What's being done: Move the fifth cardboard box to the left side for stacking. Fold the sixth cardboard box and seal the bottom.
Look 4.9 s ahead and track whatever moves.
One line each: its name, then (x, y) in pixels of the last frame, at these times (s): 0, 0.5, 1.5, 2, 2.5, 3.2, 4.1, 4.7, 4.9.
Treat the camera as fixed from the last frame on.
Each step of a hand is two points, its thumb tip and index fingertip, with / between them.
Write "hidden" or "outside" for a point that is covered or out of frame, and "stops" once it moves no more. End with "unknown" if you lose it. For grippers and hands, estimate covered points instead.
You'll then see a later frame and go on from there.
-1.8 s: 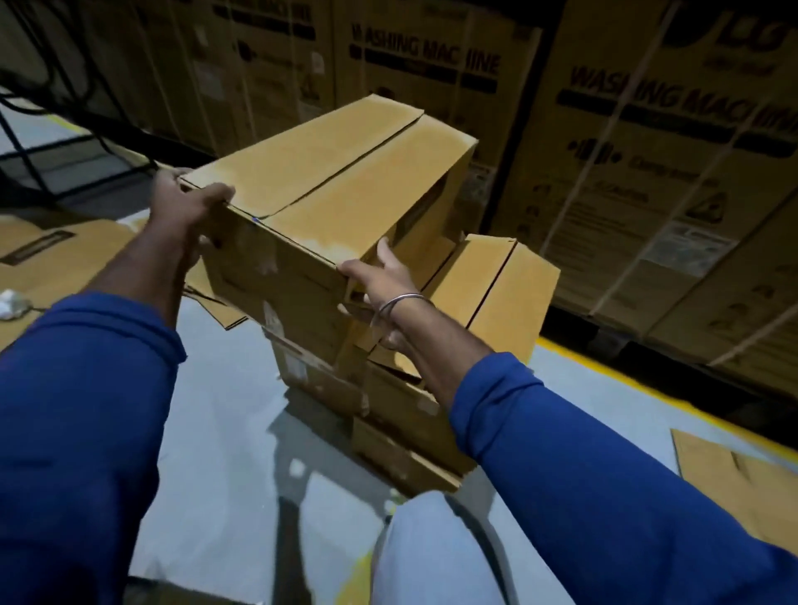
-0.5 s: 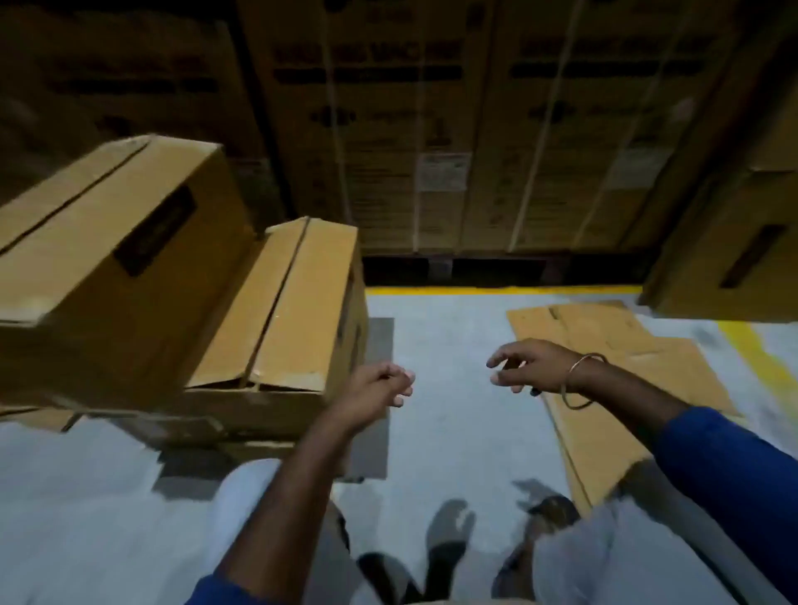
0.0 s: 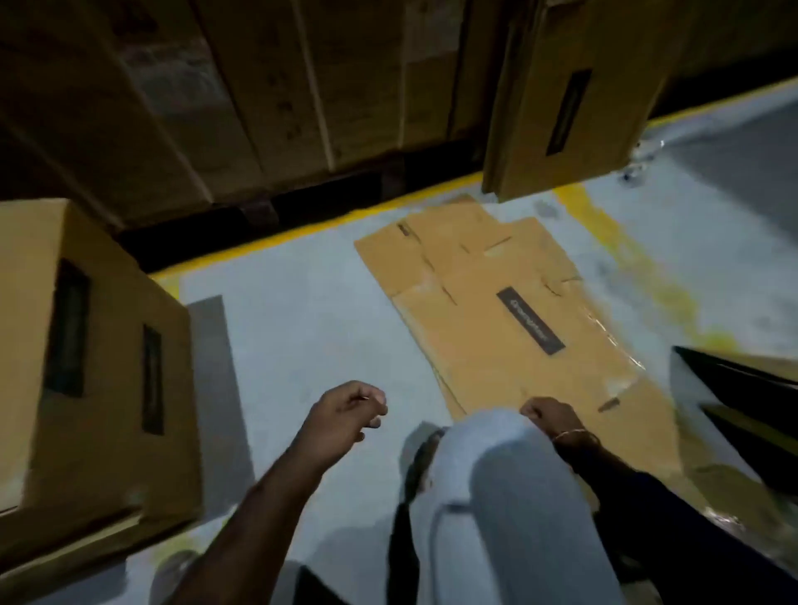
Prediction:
Crompton cardboard box with worn flaps: (517, 324) (517, 324) (505, 324) (479, 303) (311, 305) (69, 461) (212, 403) (213, 412) (208, 412)
left hand: (381, 401)/(386, 405) (409, 402)/(410, 405) (409, 412)/(411, 415) (352, 419)/(358, 417) (180, 408)/(198, 417) (175, 376)/(171, 375) (117, 395)/(121, 371) (157, 450)/(151, 439) (164, 427)/(155, 432)
right hand: (519, 419)/(522, 421) (489, 436)/(505, 406) (477, 430)/(491, 390) (501, 347)/(508, 355) (363, 271)/(388, 304) (260, 448)/(296, 464) (371, 293)/(386, 323) (366, 275)/(381, 300) (352, 320)/(370, 308)

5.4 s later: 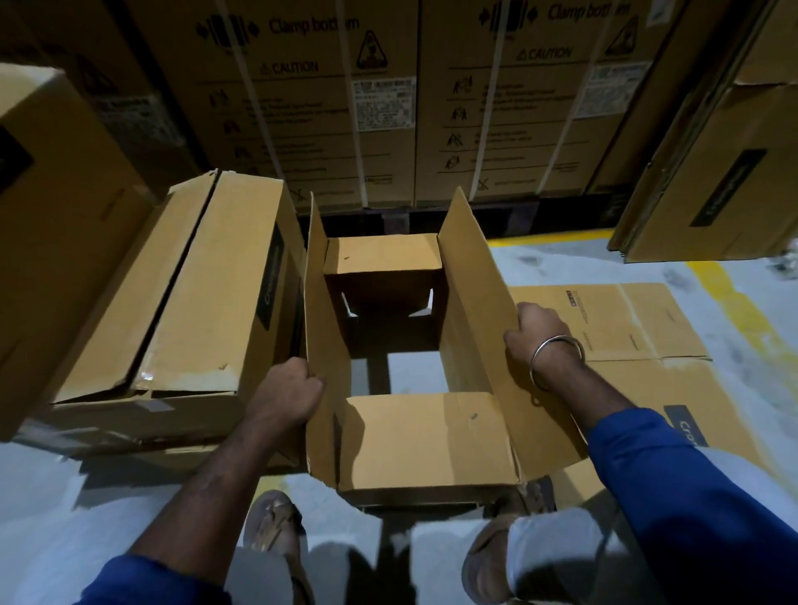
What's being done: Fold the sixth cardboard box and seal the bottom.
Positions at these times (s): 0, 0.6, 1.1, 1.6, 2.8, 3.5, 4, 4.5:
left hand: (320, 372)/(314, 381) (333, 376)/(316, 319) (347, 378)/(328, 318) (344, 378)/(331, 321) (392, 444)/(384, 382) (388, 437)/(361, 369) (386, 428)/(366, 365) (375, 438)/(370, 369)
right hand: (509, 332)/(513, 326) (422, 451)/(415, 404) (408, 325)/(410, 276) (413, 308)/(417, 274) (440, 408)/(449, 357) (440, 397)/(456, 339) (434, 445)/(441, 357) (449, 473)/(427, 373)

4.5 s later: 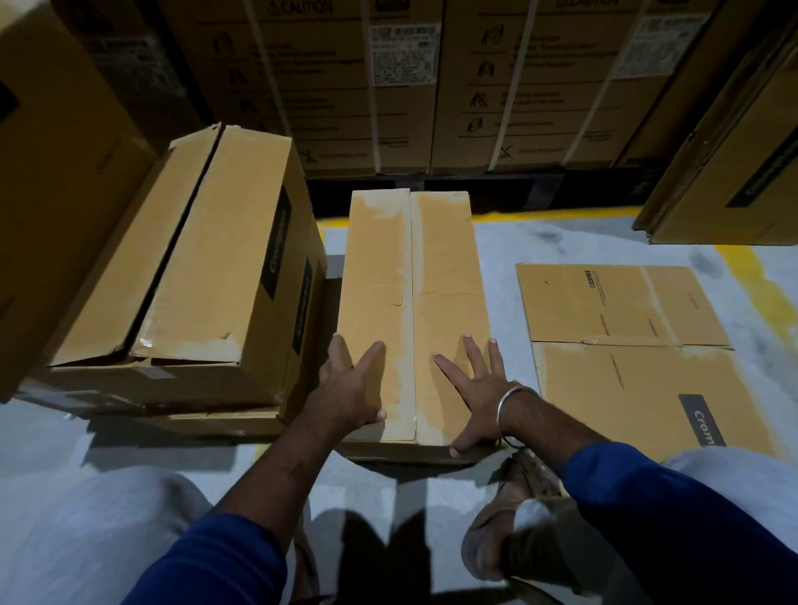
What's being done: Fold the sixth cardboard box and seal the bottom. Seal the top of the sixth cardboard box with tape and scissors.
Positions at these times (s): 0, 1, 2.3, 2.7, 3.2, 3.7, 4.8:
roll of clear tape: hidden hidden hidden hidden hidden (180, 429) (417, 343)
purple-handled scissors: hidden hidden outside outside outside (337, 299) (499, 261)
left hand: (382, 416)/(379, 345) (305, 415)/(303, 388) outside outside unknown
right hand: (458, 457)/(438, 352) (356, 377)/(346, 370) outside outside outside (346, 320)/(360, 316) (470, 276)/(474, 284)

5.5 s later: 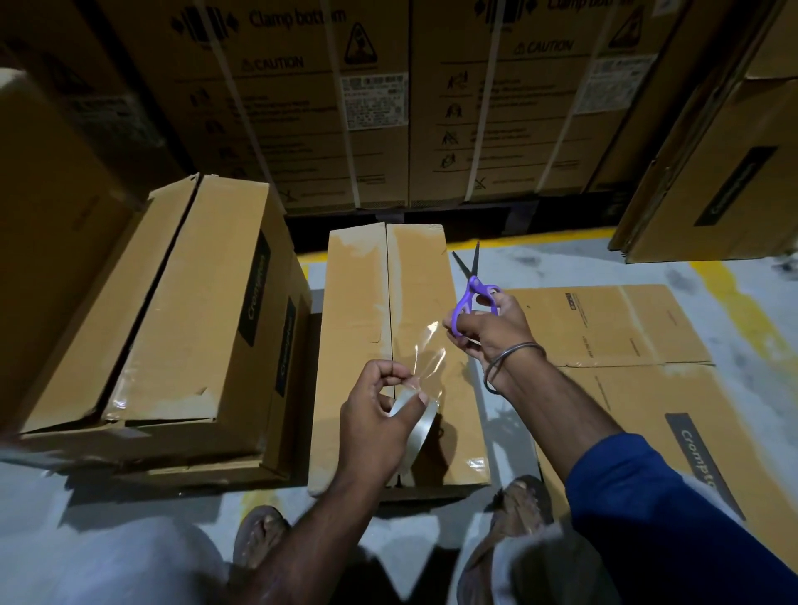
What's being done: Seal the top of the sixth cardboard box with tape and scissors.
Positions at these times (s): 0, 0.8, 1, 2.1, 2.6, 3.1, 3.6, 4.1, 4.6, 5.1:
roll of clear tape: (413, 428) (413, 416) (406, 403) (380, 297) (383, 300) (388, 305) (393, 394) (405, 402) (411, 527) (416, 528)
purple-handled scissors: (473, 288) (450, 274) (441, 274) (389, 200) (387, 206) (385, 242) (380, 256) (384, 305) (383, 337) (401, 435)
left hand: (424, 393)/(410, 373) (422, 399)/(397, 373) (412, 396)/(385, 374) (388, 284)/(390, 292) (388, 290)/(390, 304) (396, 291)/(397, 300) (391, 351)/(404, 380) (404, 363)/(412, 383) (409, 475)/(418, 498) (414, 476)/(428, 500)
right hand: (456, 332)/(472, 295) (427, 308)/(459, 278) (419, 307)/(450, 276) (404, 204)/(398, 198) (387, 218)/(394, 206) (389, 258)/(391, 243) (387, 271)/(390, 253) (390, 324)/(390, 305) (394, 356)/(391, 337) (414, 456)/(411, 425)

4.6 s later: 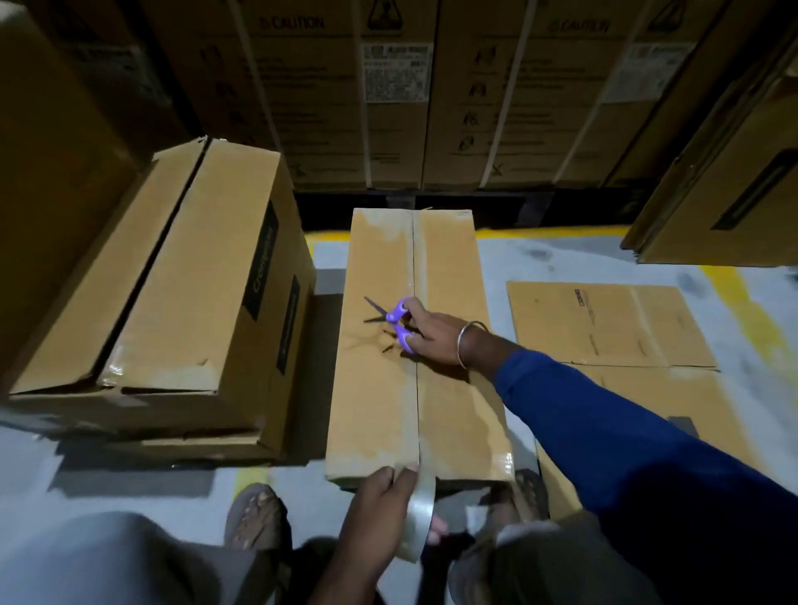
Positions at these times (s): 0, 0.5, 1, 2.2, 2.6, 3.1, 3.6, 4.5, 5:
roll of clear tape: (416, 514) (422, 516) (418, 586) (404, 568) (405, 567) (404, 571) (402, 569) (268, 522) (277, 440)
purple-handled scissors: (394, 318) (405, 435) (408, 447) (465, 494) (456, 512) (444, 504) (439, 505) (466, 472) (461, 383)
left hand: (417, 461)/(425, 485) (423, 462)/(435, 488) (433, 539)/(377, 496) (410, 520)/(408, 527) (413, 521)/(410, 521) (413, 521)/(410, 526) (412, 520)/(408, 522) (326, 497)/(328, 498) (304, 393)/(303, 400)
right hand: (404, 339)/(402, 319) (421, 442)/(418, 411) (419, 447)/(417, 412) (477, 483)/(473, 471) (457, 504)/(482, 504) (453, 504)/(473, 497) (444, 505)/(465, 496) (484, 461)/(518, 449) (469, 389)/(486, 390)

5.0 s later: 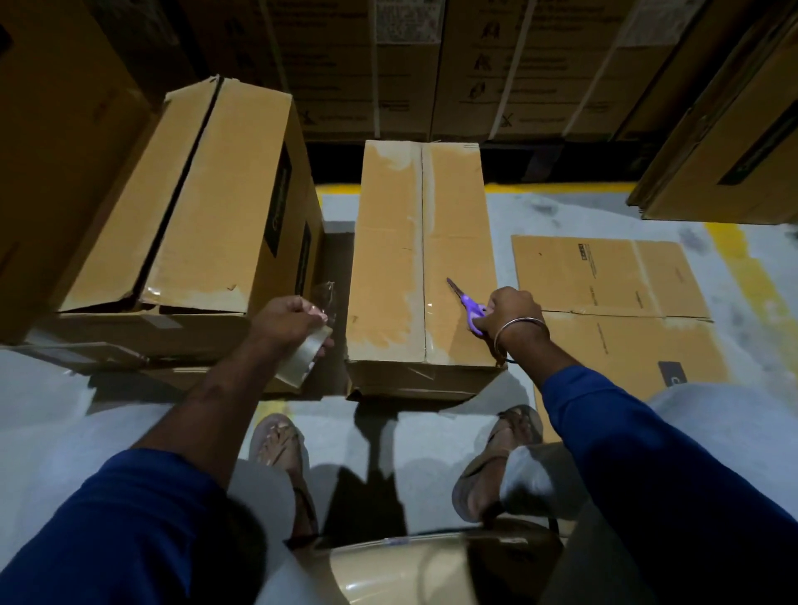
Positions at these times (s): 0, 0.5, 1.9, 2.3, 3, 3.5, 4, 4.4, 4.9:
roll of clear tape: (303, 355) (325, 358) (351, 326) (350, 322) (346, 316) (382, 352) (397, 350) (286, 364) (297, 353)
purple-handled scissors: (470, 307) (482, 282) stops
left hand: (326, 315)/(326, 322) (343, 317)/(340, 323) (350, 291)/(346, 292) (349, 290)/(345, 289) (363, 279)/(364, 279) (402, 338)/(402, 331) (427, 336)/(421, 290) (331, 349)/(328, 343) (330, 346)/(333, 335)
right hand: (475, 321)/(491, 321) (412, 363)/(424, 346) (448, 299)/(501, 274) (445, 290)/(505, 263) (427, 380)/(424, 361) (426, 316)/(428, 323) (458, 329)/(457, 336) (580, 342)/(579, 348) (553, 341)/(550, 346)

